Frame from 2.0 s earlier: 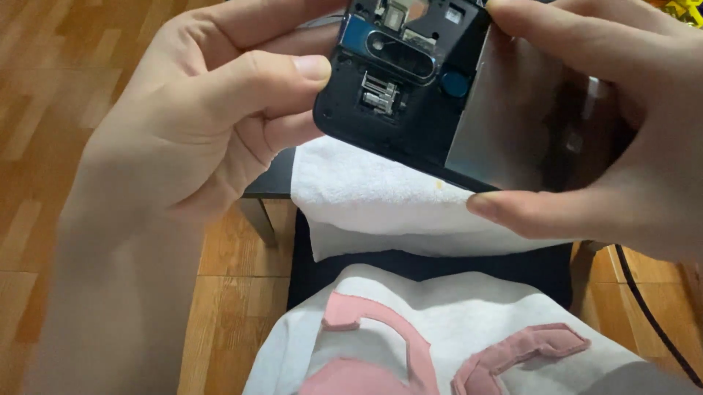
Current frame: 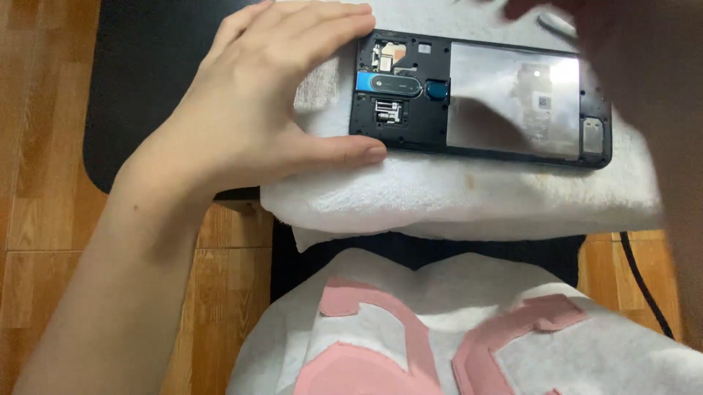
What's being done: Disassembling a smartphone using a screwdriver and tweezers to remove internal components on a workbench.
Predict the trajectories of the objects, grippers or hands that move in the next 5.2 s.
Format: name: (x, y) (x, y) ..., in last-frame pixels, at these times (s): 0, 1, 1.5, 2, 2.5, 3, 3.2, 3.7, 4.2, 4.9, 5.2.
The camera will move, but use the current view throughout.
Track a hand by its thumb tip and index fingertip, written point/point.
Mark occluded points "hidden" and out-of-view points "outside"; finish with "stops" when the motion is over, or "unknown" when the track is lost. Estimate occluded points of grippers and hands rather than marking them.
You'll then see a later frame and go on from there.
smartphone with back cover removed: (481, 99) (465, 103) (484, 101) (484, 106) (487, 104) (488, 99) (485, 96) (476, 97) (479, 95) (489, 84) (485, 87)
red precision screwdriver: hidden (396, 62) (506, 28) (556, 12) outside outside stops
left hand: (374, 158)/(371, 25) (378, 152)/(375, 22) (380, 151)/(378, 20) (376, 162)/(371, 41) (375, 158)/(374, 39) (377, 154)/(375, 39) (377, 151)/(372, 34) (377, 149)/(370, 35) (375, 149)/(371, 30) (371, 136)/outside (372, 147)/outside
right hand: outside (435, 30)/(412, 57) unknown

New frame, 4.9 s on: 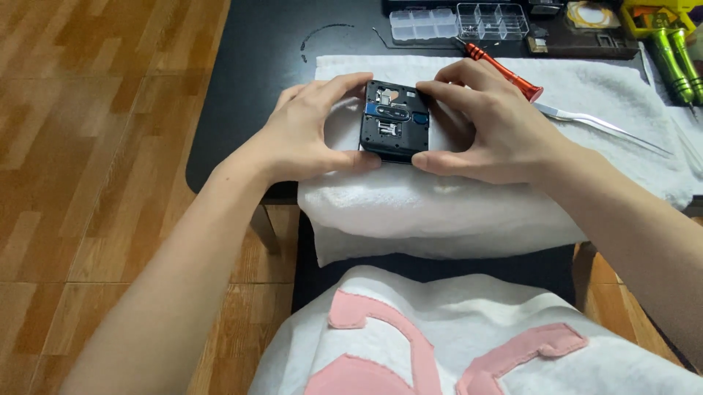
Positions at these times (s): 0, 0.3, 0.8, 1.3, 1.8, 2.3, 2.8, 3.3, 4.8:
smartphone with back cover removed: (448, 127) (446, 129) (443, 135) (446, 135) (445, 138) (446, 139) (447, 139) (451, 140) (472, 99)
left hand: (372, 162)/(372, 77) (372, 169)/(369, 73) (372, 172)/(371, 82) (410, 174)/(414, 100) (414, 173)/(413, 102) (413, 174)/(411, 106) (415, 175)/(423, 113) (450, 183)/(442, 116) (484, 147)/(498, 77)
right hand: (421, 162)/(417, 84) (417, 170)/(413, 90) (425, 191)/(413, 92) (441, 185)/(427, 97) (428, 160)/(416, 139) (440, 147)/(427, 129) (499, 185)/(483, 110) (504, 184)/(491, 114) (545, 117)/(530, 111)

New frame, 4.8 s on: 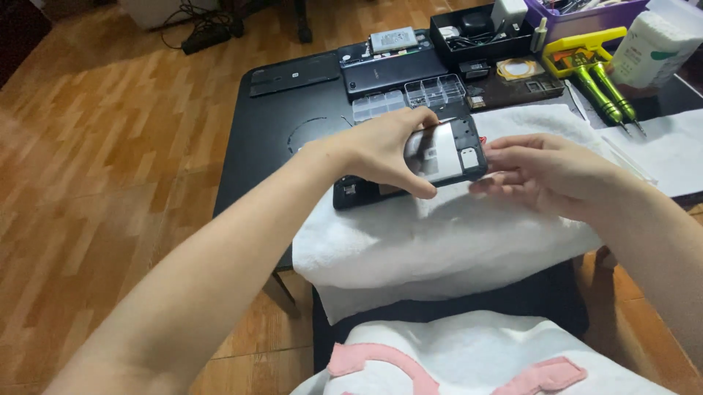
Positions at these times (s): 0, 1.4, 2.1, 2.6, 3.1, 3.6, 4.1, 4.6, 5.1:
smartphone with back cover removed: (415, 159) (373, 141) (372, 165) (365, 156) (356, 154) (356, 154) (358, 153) stops
left hand: (430, 195)/(435, 137) (381, 175)/(399, 100) (385, 180)/(402, 147) (381, 170)/(377, 124) (374, 172)/(332, 126) (368, 168)/(335, 129) (369, 159)/(338, 132) (363, 161)/(341, 133) (365, 154)/(347, 130)
right hand: (485, 159)/(473, 155) (416, 133)/(408, 135) (404, 167)/(394, 170) (403, 162)/(385, 167) (386, 160)/(368, 160) (378, 153)/(366, 164) (373, 151)/(359, 152) (367, 147)/(352, 151) (371, 143)/(355, 147)

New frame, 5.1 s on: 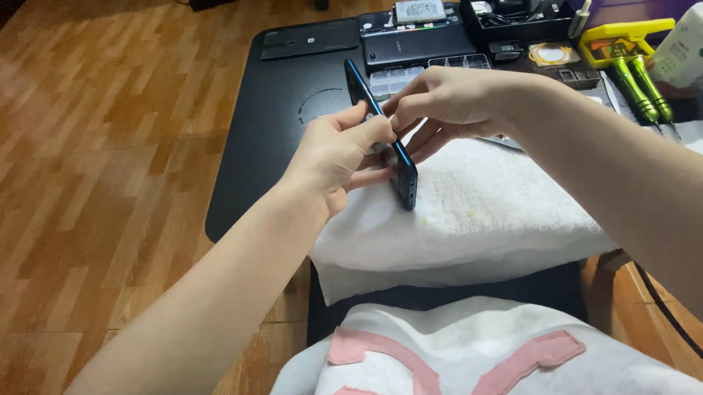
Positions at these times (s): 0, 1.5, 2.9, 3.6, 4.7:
smartphone with back cover removed: (383, 132) (374, 139) (393, 127) (410, 99) (392, 87)
left hand: (391, 134)/(370, 107) (389, 133)/(384, 130) (439, 198)/(395, 133) (359, 44)/(385, 42) (410, 33)/(410, 18)
right hand: (396, 123)/(375, 126) (372, 124)/(367, 121) (379, 126)/(390, 144) (429, 106)/(415, 99) (436, 3)/(404, 31)

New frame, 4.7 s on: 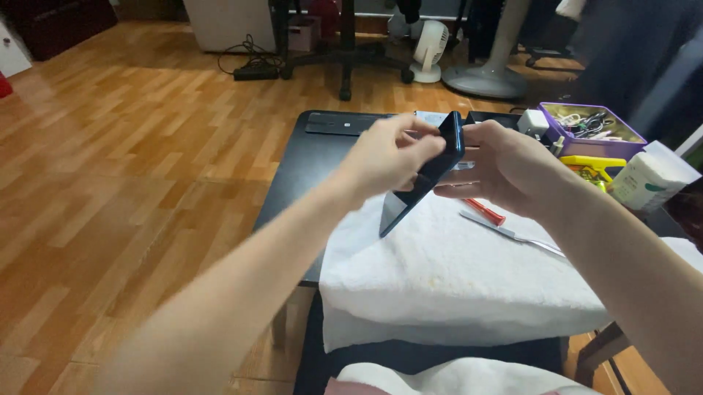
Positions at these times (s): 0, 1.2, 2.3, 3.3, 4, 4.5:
smartphone with back cover removed: (421, 176) (412, 173) (391, 173) (386, 171) (379, 172) (378, 173)
left hand: (443, 144)/(440, 132) (432, 121)/(430, 115) (400, 108)/(395, 116) (393, 108)/(393, 121) (381, 108)/(383, 119) (380, 107)/(380, 119)
right hand: (461, 128)/(433, 139) (433, 126)/(413, 138) (401, 112)/(390, 124) (365, 103)/(370, 117) (358, 109)/(355, 120) (359, 112)/(355, 121)

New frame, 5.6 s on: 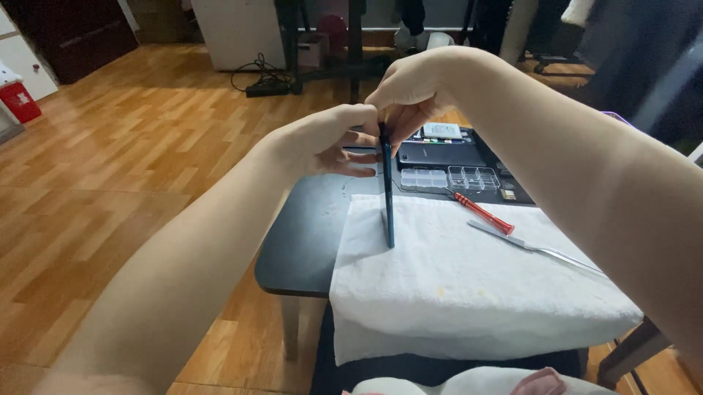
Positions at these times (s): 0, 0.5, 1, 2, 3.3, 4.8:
smartphone with back cover removed: (387, 183) (393, 179) (400, 181) (403, 178) (394, 183) (389, 179)
left hand: (386, 128)/(389, 132) (388, 167)/(385, 133) (438, 165)/(395, 118) (438, 166)/(399, 104) (404, 121)/(408, 123) (420, 114)/(402, 110)
right hand: (363, 118)/(366, 132) (386, 122)/(373, 121) (401, 122)/(381, 118) (417, 142)/(384, 115) (408, 142)/(383, 96) (401, 142)/(360, 103)

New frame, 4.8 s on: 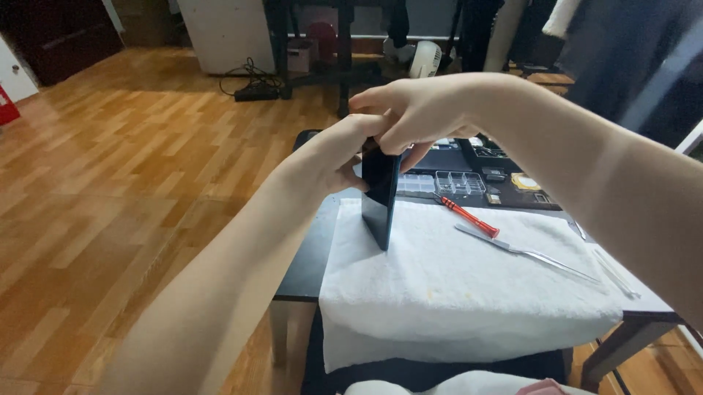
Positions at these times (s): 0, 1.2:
left hand: (411, 123)/(392, 119) (403, 129)/(402, 133)
right hand: (392, 150)/(351, 111) (389, 157)/(365, 148)

